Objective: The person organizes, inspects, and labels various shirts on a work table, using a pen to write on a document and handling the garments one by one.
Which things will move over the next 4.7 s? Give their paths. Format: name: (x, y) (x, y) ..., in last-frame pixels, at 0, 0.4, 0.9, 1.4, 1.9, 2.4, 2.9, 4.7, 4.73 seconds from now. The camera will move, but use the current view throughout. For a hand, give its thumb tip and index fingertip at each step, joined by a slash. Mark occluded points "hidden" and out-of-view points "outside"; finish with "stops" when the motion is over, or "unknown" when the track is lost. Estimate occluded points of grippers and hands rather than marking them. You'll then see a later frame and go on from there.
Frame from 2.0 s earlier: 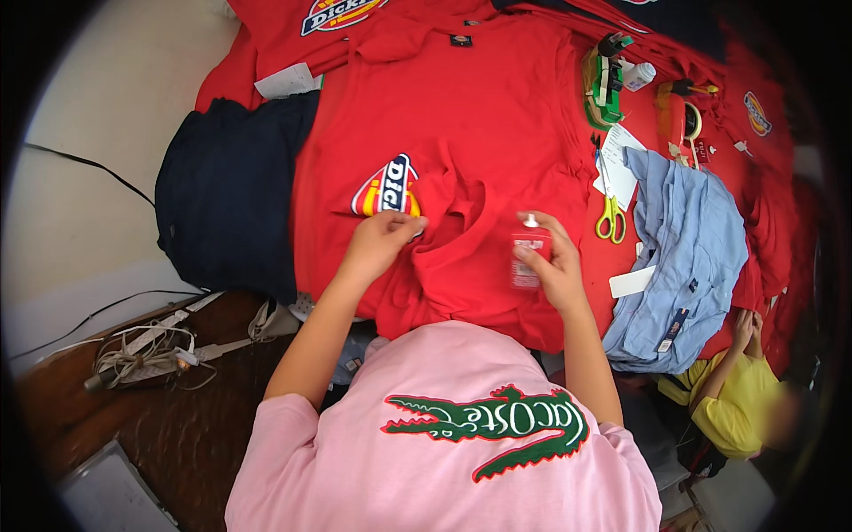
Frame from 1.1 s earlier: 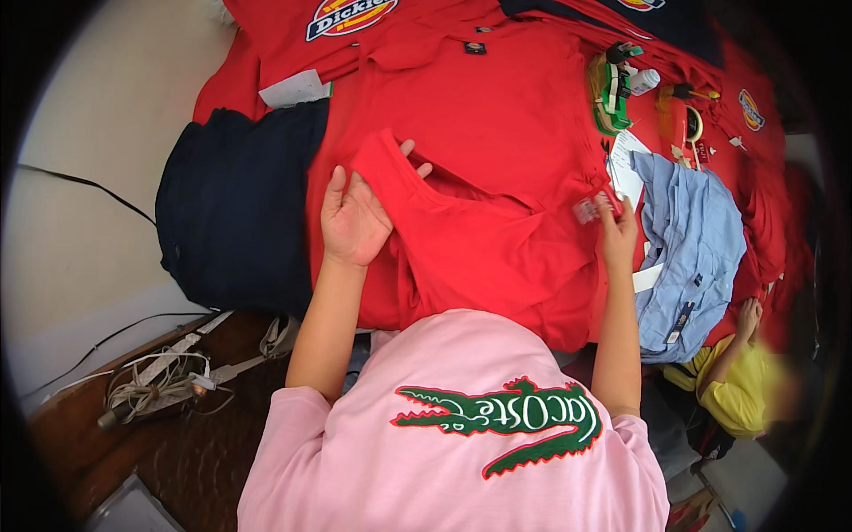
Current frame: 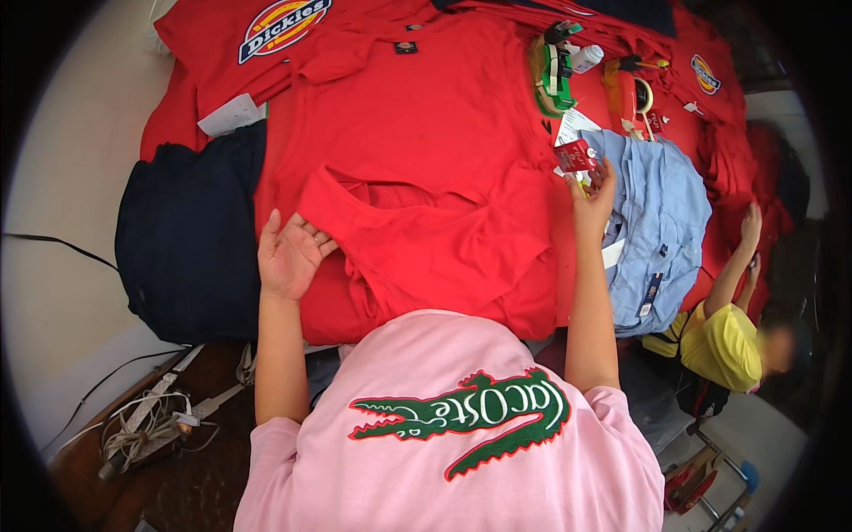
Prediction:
red Dickies tank top: (433, 250) (431, 256) (427, 228) (408, 230) (464, 304) (577, 428) (519, 219) (423, 199) (423, 199)
left hand: (272, 209)/(324, 194) (248, 145)/(307, 142) (306, 197)/(304, 187) (326, 332)/(316, 332) (410, 416)/(388, 422) outside outside (380, 208)/(366, 168) (379, 207)/(365, 168)
right hand: (571, 176)/(600, 162) (498, 274)/(491, 258) (565, 215)/(570, 207) (525, 292)/(535, 261) (399, 396)/(375, 398) unknown

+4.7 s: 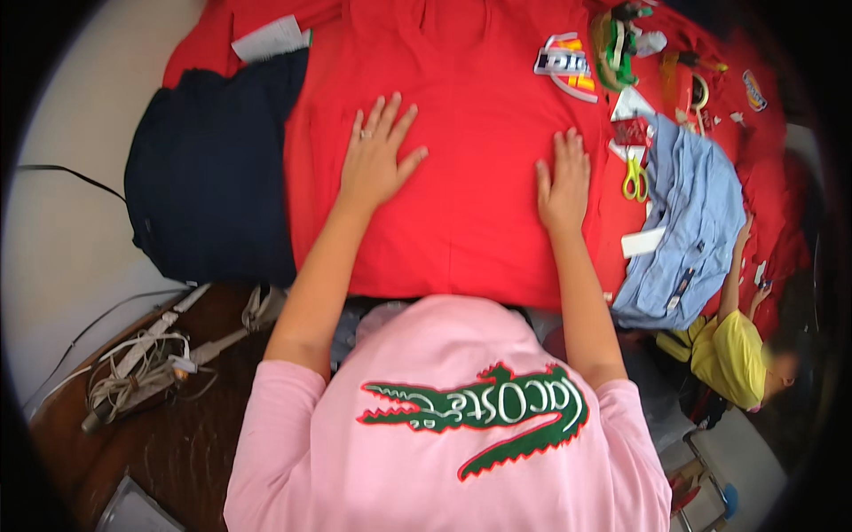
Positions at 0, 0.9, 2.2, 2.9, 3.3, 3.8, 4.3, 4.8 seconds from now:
red Dickies tank top: (459, 153) (459, 153) (469, 159) (470, 144) (468, 138) (464, 137) (464, 103) hidden
blue thread snips: hidden hidden (536, 305) (544, 281) (518, 275) (616, 223) (621, 240) (621, 240)
left hand: (422, 151)/(413, 107) (409, 299)/(412, 307) (468, 294)/(469, 272) (467, 272)/(468, 253) (474, 266)/(479, 253) (458, 246)/(461, 242) (468, 231)/(466, 221) unknown
right hand: (533, 164)/(559, 134) (645, 179)/(644, 172) (502, 296)/(506, 290) (523, 271)/(533, 259) (500, 276)/(511, 263) (609, 218)/(618, 217) (485, 238)/(485, 218) unknown

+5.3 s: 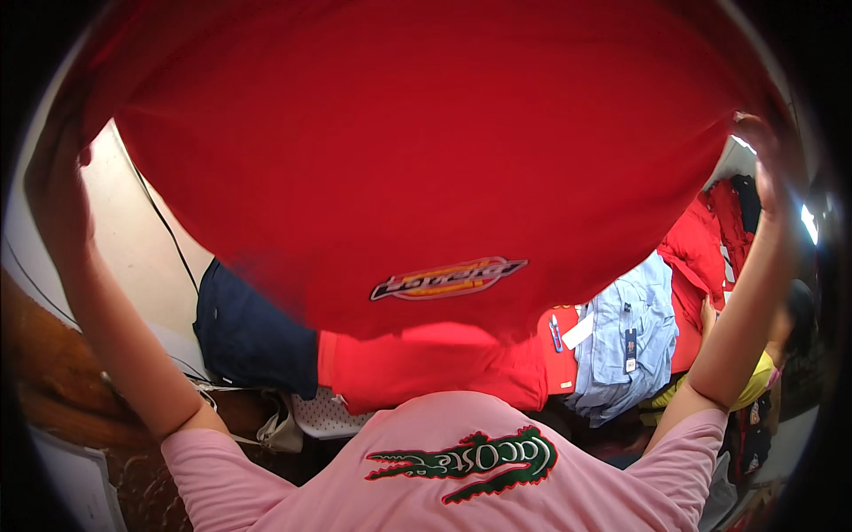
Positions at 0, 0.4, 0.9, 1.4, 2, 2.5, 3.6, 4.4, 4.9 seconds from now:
red Dickies tank top: (426, 153) (420, 154) (431, 317) (428, 365) (426, 340) (428, 320) (420, 274) (427, 302) (435, 314)
left hand: (87, 121)/(98, 91) (165, 96)/(177, 78) (303, 413)/(300, 405) (330, 478)/(331, 473) (341, 360)/(339, 350) (349, 345)/(344, 335) (344, 225)/(333, 229) (383, 327)/(380, 307) (398, 367)/(390, 335)
right hand: (759, 130)/(748, 95) (664, 91)/(651, 65) (575, 387)/(557, 372) (544, 458)/(527, 445) (530, 339)/(535, 332) (514, 332)/(521, 330) (517, 220)/(512, 219) (517, 300)/(519, 304) (524, 340)/(531, 338)

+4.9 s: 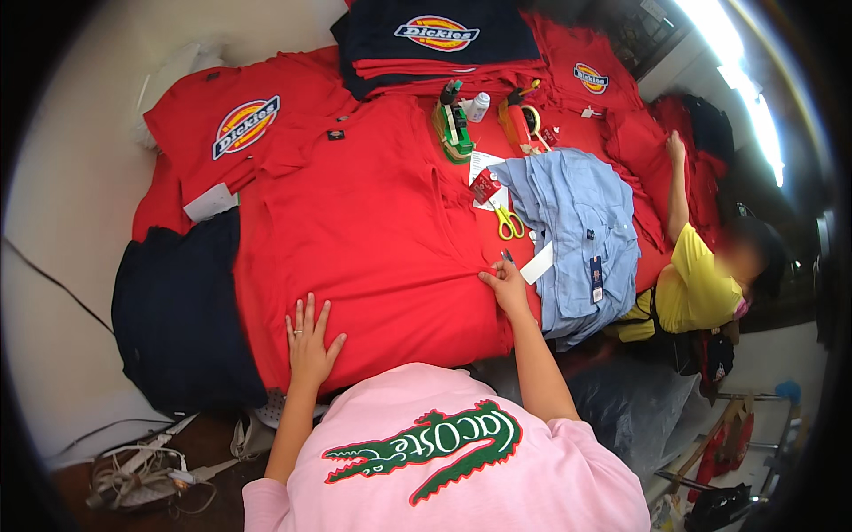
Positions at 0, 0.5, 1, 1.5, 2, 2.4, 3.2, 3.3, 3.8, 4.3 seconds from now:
red Dickies tank top: (373, 266) (421, 251) (607, 381) (606, 515) (392, 309) (386, 302) (388, 331) (387, 331) (389, 329) (383, 305)
left hand: (346, 339)/(327, 304) (365, 328)/(370, 308) (570, 493)/(563, 479) outside (245, 325)/(273, 303) (297, 372)/(302, 361) (290, 374)/(278, 363) (294, 361)/(282, 351) (307, 291)/(302, 279) (257, 202)/(286, 199)
right hand: (479, 275)/(487, 271) (403, 360)/(387, 338) (554, 317)/(544, 308) (695, 433)/(686, 438) (495, 229)/(477, 231) (497, 289)/(489, 290) (495, 296)/(498, 286) (483, 292)/(488, 284) (458, 233)/(460, 226) (455, 157)/(435, 163)

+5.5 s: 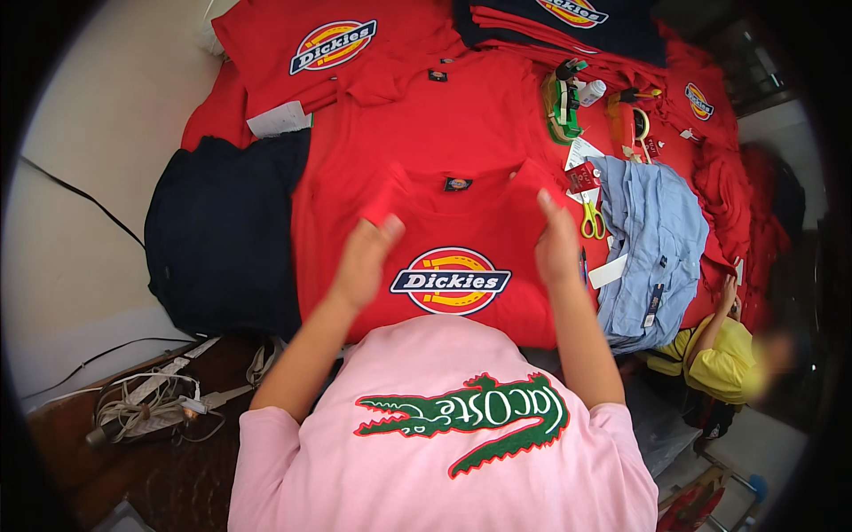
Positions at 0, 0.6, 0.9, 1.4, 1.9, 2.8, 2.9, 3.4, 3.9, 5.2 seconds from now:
red Dickies tank top: (453, 286) (456, 271) (457, 272) (447, 268) (456, 249) (448, 262) (449, 264) (440, 279) (440, 286) (446, 219)
left hand: (388, 218)/(394, 209) (485, 331)/(483, 272) (488, 336)/(487, 283) (497, 328)/(483, 278) (477, 259)/(462, 198) (332, 144)/(355, 150) (340, 145)/(361, 150) (346, 218)/(352, 217) (336, 316)/(323, 309) (229, 143)/(233, 134)
right hand: (544, 195)/(524, 189) (497, 294)/(480, 310) (506, 299)/(468, 283) (502, 282)/(470, 286) (509, 242)/(477, 200) (584, 133)/(525, 141) (570, 132)/(517, 139) (531, 214)/(527, 213) (543, 299)/(555, 295) (647, 154)/(644, 148)

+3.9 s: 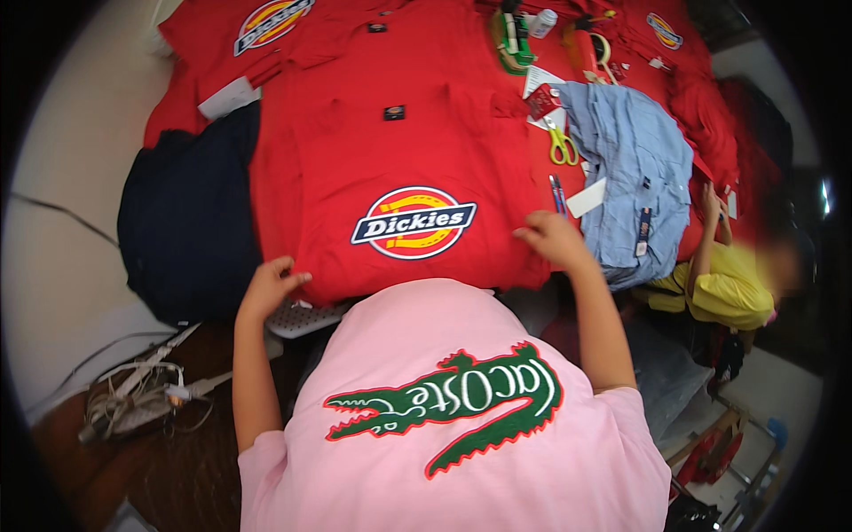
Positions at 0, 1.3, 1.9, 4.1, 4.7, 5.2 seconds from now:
red Dickies tank top: (410, 233) (401, 158) (404, 150) (395, 8) (398, 46) (399, 189)
left hand: (306, 279)/(294, 274) (173, 119)/(178, 112) (269, 287)/(259, 272) unknown
right hand: (521, 233)/(534, 228) (604, 62)/(600, 60) (560, 249)/(572, 228) unknown

